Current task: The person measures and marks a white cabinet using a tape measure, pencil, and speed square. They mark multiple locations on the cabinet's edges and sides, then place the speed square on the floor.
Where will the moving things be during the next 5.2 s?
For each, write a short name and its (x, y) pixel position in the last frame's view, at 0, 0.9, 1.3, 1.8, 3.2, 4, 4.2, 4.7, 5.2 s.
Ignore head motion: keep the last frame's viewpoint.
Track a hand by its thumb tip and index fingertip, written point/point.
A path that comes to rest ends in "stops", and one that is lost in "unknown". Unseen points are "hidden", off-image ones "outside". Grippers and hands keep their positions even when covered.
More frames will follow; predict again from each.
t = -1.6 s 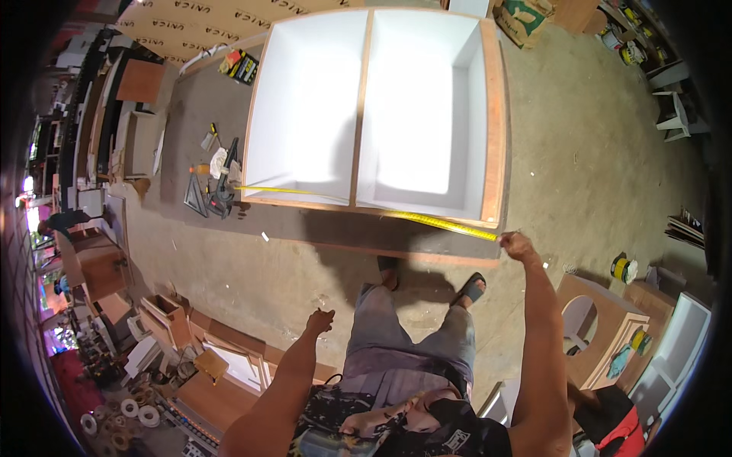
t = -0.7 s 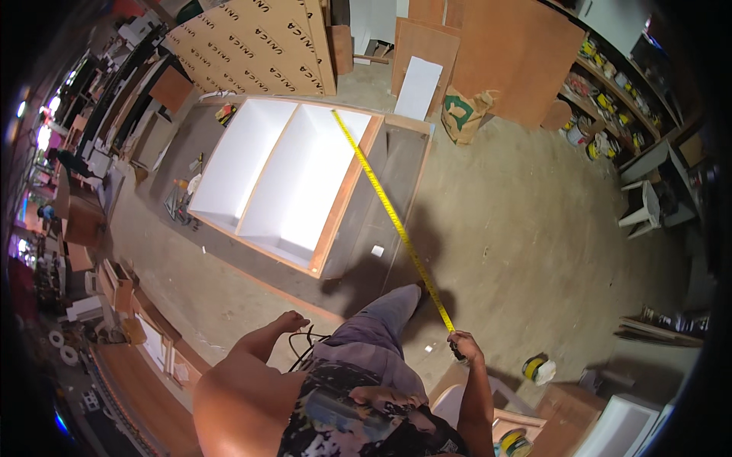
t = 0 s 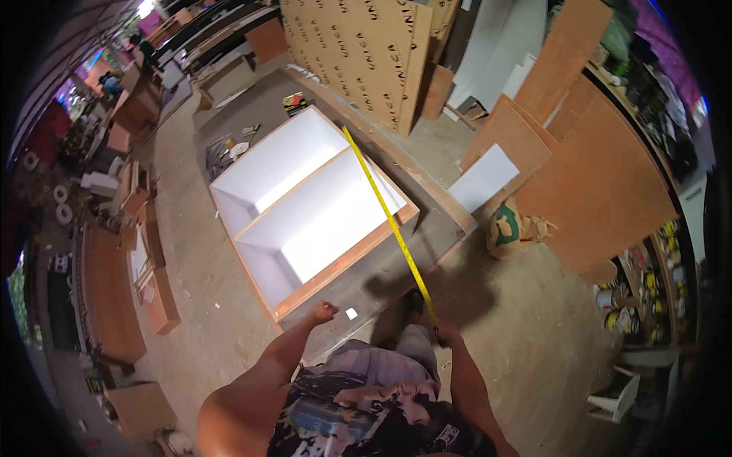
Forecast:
yellow tape measure: (440, 336) (435, 245) (437, 236) (457, 206) (421, 203) (418, 207) (419, 210) (421, 214) (424, 216)
yellow pencil: hidden hidden (300, 275) (290, 215) (360, 239) (332, 163) (331, 155) (338, 160) (358, 159)
left hand: (337, 309)/(332, 314) (327, 319)/(328, 327) (313, 263)/(315, 274) (292, 203)/(301, 211) (359, 222)/(368, 235) (331, 147)/(339, 159) (330, 140)/(337, 151) (337, 143)/(344, 154) (358, 150)/(357, 151)
right hand: (433, 328)/(434, 329) (428, 239)/(429, 240) (428, 228)/(428, 232) (447, 201)/(447, 207) (409, 193)/(409, 200) (411, 199)/(412, 207) (411, 201)/(413, 211) (414, 204)/(417, 214) (416, 208)/(418, 217)

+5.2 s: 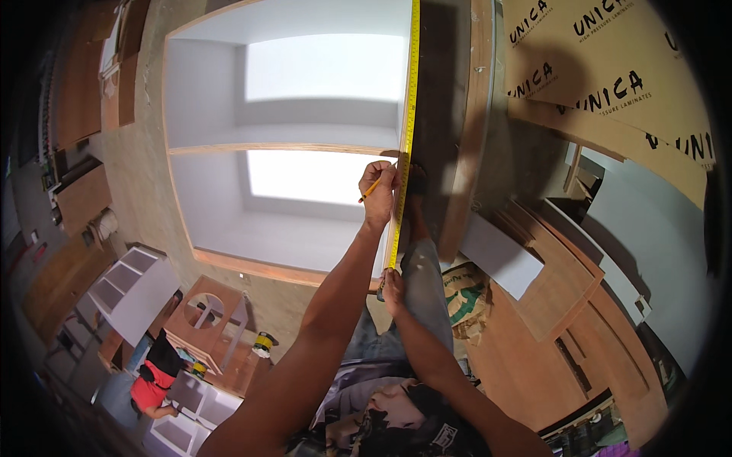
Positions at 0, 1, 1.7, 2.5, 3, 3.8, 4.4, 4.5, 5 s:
yellow tape measure: (384, 287) (409, 136) (409, 138) (391, 282) (387, 264) (439, 308) (299, 313) (284, 300) (224, 233)
yellow pencil: (373, 186) (390, 195) (393, 193) (275, 276) (254, 323) (246, 367) hidden hidden hidden
left hand: (390, 167)/(389, 164) (398, 172)/(396, 174) (400, 173)/(399, 177) (277, 254)/(284, 255) (250, 316)/(261, 313) (246, 363)/(255, 361) (193, 326)/(199, 323) (191, 327)/(196, 326) (164, 290)/(169, 290)
right hand: (389, 267)/(382, 275) (387, 271)/(379, 280) (388, 272)/(380, 277) (393, 264)/(387, 269) (390, 241)/(382, 246) (431, 300)/(432, 299) (289, 307)/(291, 305) (276, 293)/(277, 295) (217, 223)/(219, 223)

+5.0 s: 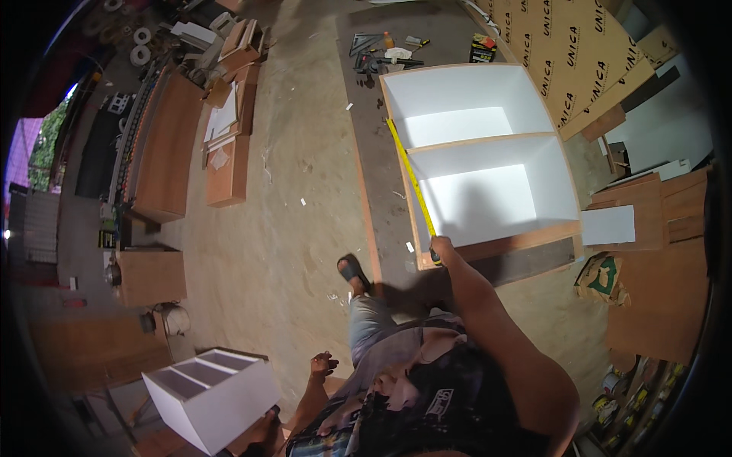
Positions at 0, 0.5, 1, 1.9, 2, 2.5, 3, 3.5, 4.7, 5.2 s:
yellow tape measure: (436, 251) (408, 192) (415, 194) (407, 179) (407, 177) (392, 183) (332, 113) hidden (338, 40) (349, 35)
left hand: (327, 351)/(330, 355) (249, 278)/(251, 283) (247, 260)/(250, 264) (234, 175)/(235, 180) (235, 175)/(236, 179) (235, 168)/(235, 173) (244, 127)/(244, 134) (260, 76)/(260, 82) (292, 29)/(295, 30) (294, 28)/(297, 27)
right hand: (430, 239)/(428, 244) (407, 187)/(409, 191) (418, 188)/(421, 193) (411, 186)/(414, 193) (411, 186)/(414, 192) (397, 184)/(396, 190) (339, 109)/(349, 120) (338, 100)/(340, 106) (337, 47)/(342, 46) (356, 50)/(360, 49)

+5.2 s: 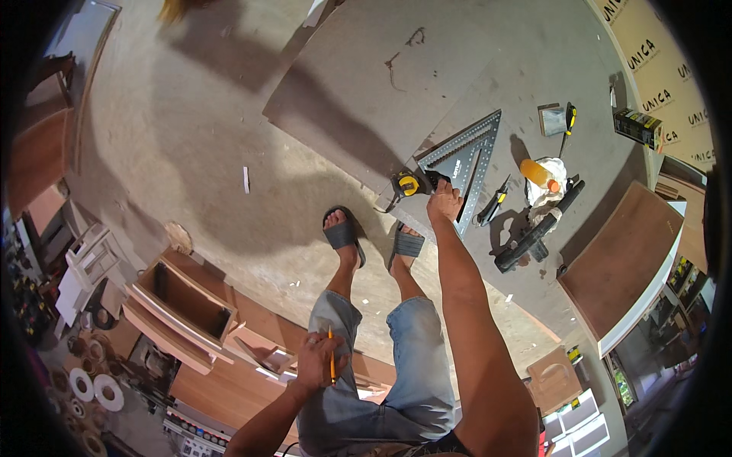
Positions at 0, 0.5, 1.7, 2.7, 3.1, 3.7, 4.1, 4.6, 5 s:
yellow pencil: (332, 355) (350, 366) hidden (534, 412) (526, 377) (551, 323) (540, 311) (543, 313) (546, 314)
black speed square: (467, 163) (492, 224) (546, 410) (591, 374) (599, 359) (597, 351) stops
left hand: (345, 357)/(340, 342) (359, 356)/(354, 347) (469, 410)/(460, 409) (538, 412)/(533, 410) (532, 375)/(526, 375) (552, 327)/(555, 318) (544, 312)/(542, 300) (544, 318)/(544, 306) (549, 313)/(551, 302)
right hand: (434, 195)/(440, 184) (467, 235)/(479, 227) (543, 402)/(547, 398) (586, 369)/(590, 362) (596, 355)/(600, 352) stops

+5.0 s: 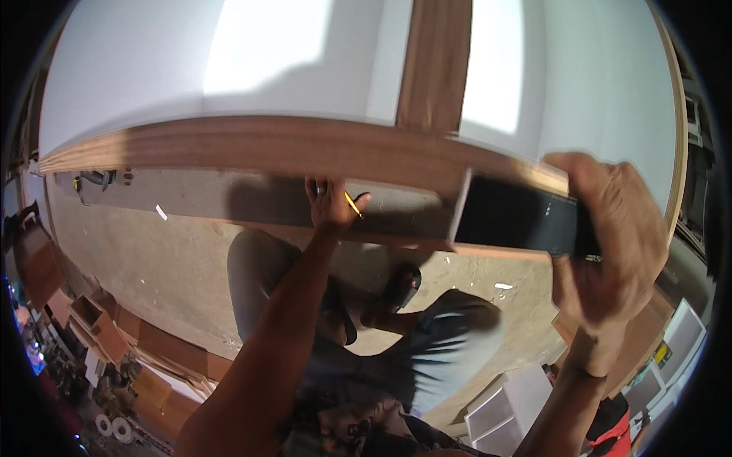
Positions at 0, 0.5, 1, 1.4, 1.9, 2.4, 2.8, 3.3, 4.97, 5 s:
yellow pencil: (353, 206) (350, 189) (380, 166) (418, 195) (195, 263) (283, 266) (354, 271) (366, 253) (330, 170) (346, 163)
black speed square: (526, 217) (501, 177) (515, 192) (512, 187) (534, 197) (520, 188) (513, 187) (515, 180) (506, 203) (509, 200)
left hand: (369, 199)/(339, 171) (371, 194)/(345, 166) (388, 164)/(385, 152) (414, 193)/(417, 190) (190, 253)/(189, 257) (295, 246)/(296, 225) (377, 261)/(378, 245) (386, 248)/(386, 237) (423, 188)/(371, 134) (431, 178)/(382, 109)
right hand: (541, 221)/(558, 144) (544, 185)/(574, 123) (548, 172)/(575, 112) (524, 163)/(552, 102) (556, 169)/(572, 100) (542, 164)/(565, 95) (544, 161)/(572, 107) (547, 150)/(588, 131) (559, 179)/(593, 131) (563, 179)/(599, 133)

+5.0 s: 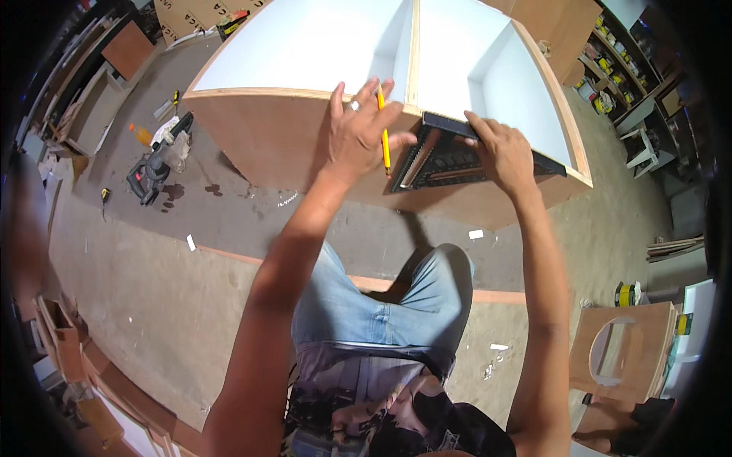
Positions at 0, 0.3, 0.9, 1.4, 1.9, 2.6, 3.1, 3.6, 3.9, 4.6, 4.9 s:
yellow pencil: (383, 129) (390, 124) (388, 120) (389, 123) (390, 123) (381, 136) (398, 159) (398, 166) (382, 206) (382, 167) (362, 186)
left hand: (411, 138)/(396, 106) (423, 135)/(400, 104) (421, 135)/(399, 102) (422, 135)/(400, 102) (424, 136)/(401, 103) (423, 142)/(398, 103) (410, 155)/(413, 140) (405, 163)/(413, 148) (386, 200)/(390, 190) (406, 145)/(409, 137) (367, 165)/(380, 162)

